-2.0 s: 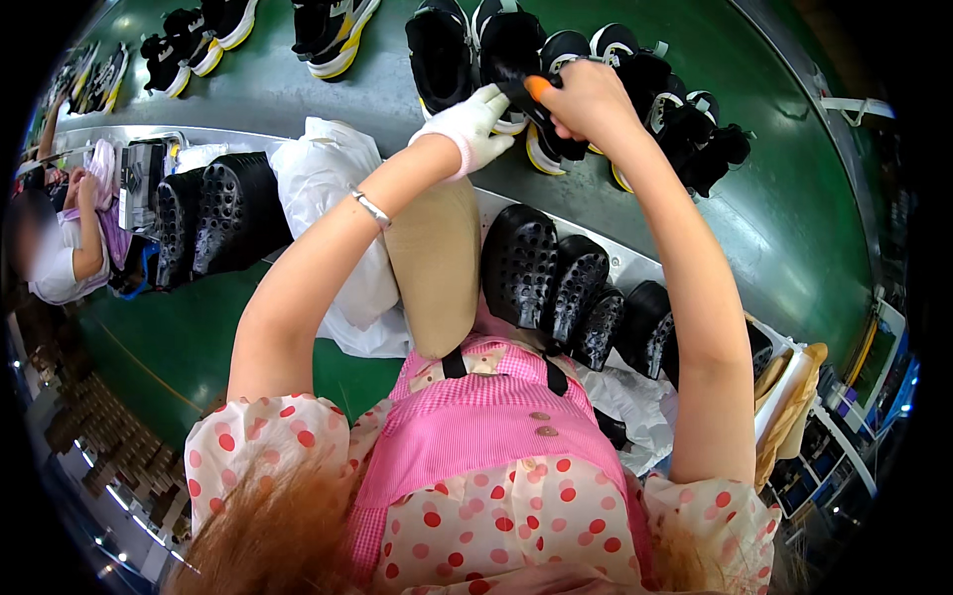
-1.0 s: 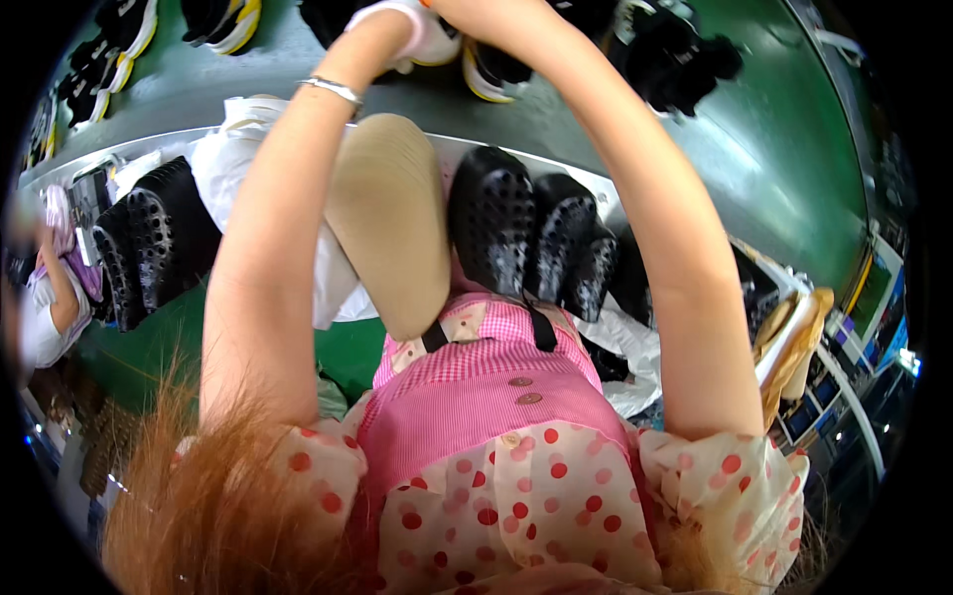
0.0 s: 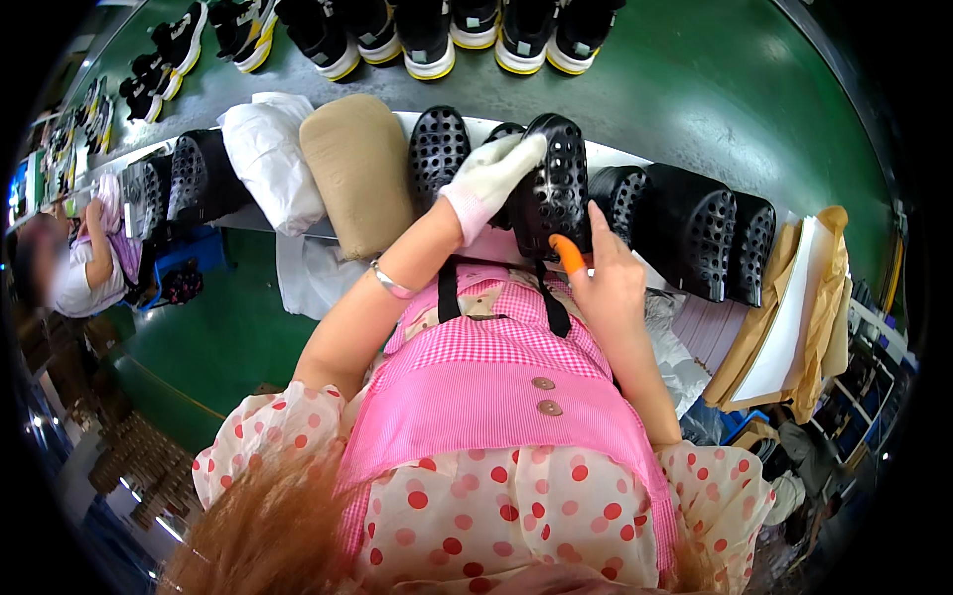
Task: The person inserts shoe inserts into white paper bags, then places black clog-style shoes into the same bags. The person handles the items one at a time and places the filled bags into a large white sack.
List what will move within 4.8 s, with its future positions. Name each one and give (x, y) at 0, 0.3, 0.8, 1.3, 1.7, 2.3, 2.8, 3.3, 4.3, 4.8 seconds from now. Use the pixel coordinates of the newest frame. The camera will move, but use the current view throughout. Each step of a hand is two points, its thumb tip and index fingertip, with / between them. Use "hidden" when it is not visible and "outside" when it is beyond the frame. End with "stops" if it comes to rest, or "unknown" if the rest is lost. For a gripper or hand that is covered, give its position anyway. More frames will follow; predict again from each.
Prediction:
black perforated shoe insert: (557, 181) (552, 172) (627, 198) (618, 203) (582, 186) (643, 204) (504, 147) (340, 65) outside hidden
stack of small black shoe inserts: (536, 201) (526, 191) (559, 209) (564, 225) (553, 172) (563, 225) (552, 225) stops
black sneaker with white and yellow sole: (474, 19) (474, 19) (474, 19) (474, 19) (474, 19) (474, 19) (474, 19) (474, 19) (367, 9) (367, 18)
left hand: (541, 145)/(543, 139) (522, 131)/(542, 138) (551, 173)/(553, 176) (562, 195)/(561, 181) (541, 138)/(560, 150) (553, 213)/(544, 184) (496, 111)/(515, 100) (310, 25)/(329, 31) (379, 37)/(381, 38) (375, 66)/(375, 65)
right hand: (563, 247)/(596, 204) (566, 234)/(581, 198) (633, 256)/(639, 225) (620, 262)/(634, 230) (588, 246)/(607, 208) (636, 260)/(654, 227) (529, 213)/(550, 171) (353, 83)/(383, 77) (365, 0)/outside (361, 25)/(369, 19)

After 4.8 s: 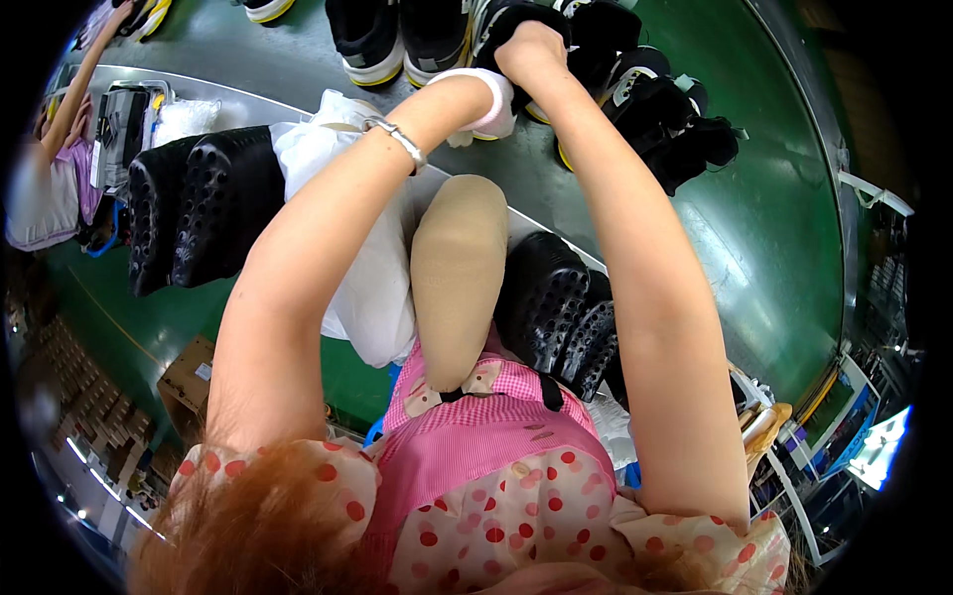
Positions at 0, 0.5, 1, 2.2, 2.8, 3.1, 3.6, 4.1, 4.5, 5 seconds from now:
black perforated shoe insert: hidden hidden hidden (655, 293) (595, 133) hidden hidden hidden hidden hidden
black sneaker with white and yellow sole: (509, 48) (489, 30) (476, 43) stops
black sneaker with white and yellow sole: (596, 37) (596, 37) (553, 94) (641, 200) (607, 134) (577, 103) (586, 119) hidden hidden hidden
black sneaker with white and yellow sole: (628, 104) (608, 98) (630, 146) stops
left hand: (506, 132)/(493, 116) (538, 84)/(530, 53) (608, 198)/(599, 178) (659, 289)/(662, 275) (583, 222)/(590, 180) (574, 200)/(570, 180) (557, 176)/(540, 149) (575, 241)/(610, 221) (669, 346)/(670, 313) (680, 305)/(670, 313)
right hand: (505, 58)/(512, 51) (573, 133)/(597, 124) (691, 298)/(709, 283) (652, 345)/(673, 343) (605, 159)/(618, 154) (557, 126)/(550, 126) (607, 198)/(619, 193) (557, 350)/(583, 342) (614, 402)/(641, 384) (619, 387)/(631, 378)

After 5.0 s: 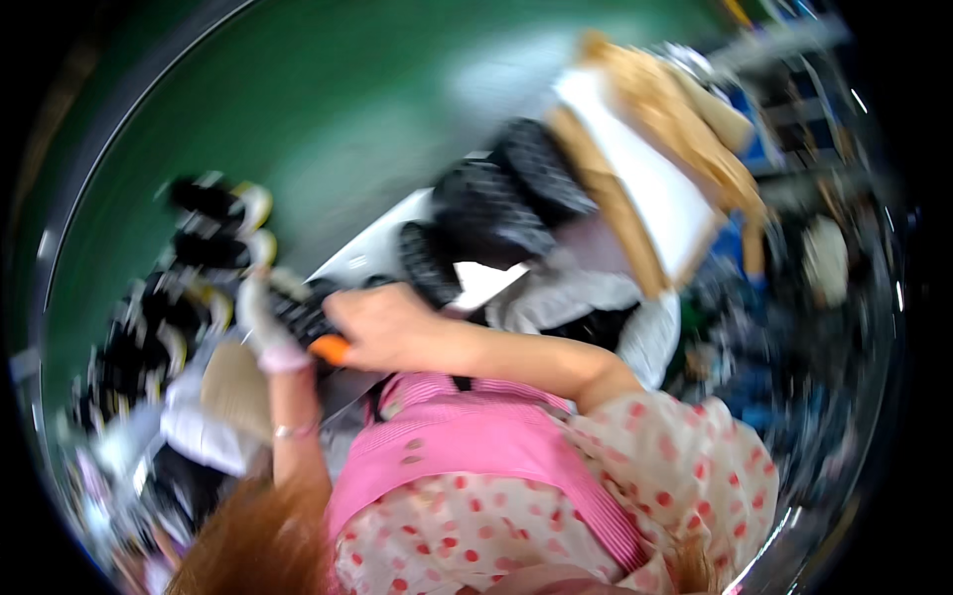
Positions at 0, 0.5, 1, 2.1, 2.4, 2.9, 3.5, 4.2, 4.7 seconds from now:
black perforated shoe insert: (301, 315) (239, 258) hidden hidden hidden hidden hidden hidden hidden
black perforated shoe insert: hidden (435, 272) (435, 272) (429, 261) (434, 258) (386, 256) (265, 254) (175, 225) hidden
black sneaker with white and yellow sole: (220, 248) (220, 248) (199, 255) (198, 271) stops
left hand: (255, 273)/(274, 275) (235, 292)/(225, 278) (258, 278)/(245, 265) (218, 294)/(207, 265) (298, 277)/(296, 248) (371, 275)/(386, 227) (266, 262)/(283, 252) (225, 238)/(215, 231) (223, 242)/(217, 234)
right hand: (328, 346)/(347, 320) (266, 253)/(276, 235) (220, 243)/(223, 238) (432, 309)/(455, 266) (439, 299)/(457, 274) (409, 314)/(425, 259) (308, 262)/(318, 247) (187, 210)/(193, 201) (190, 219)/(192, 221)

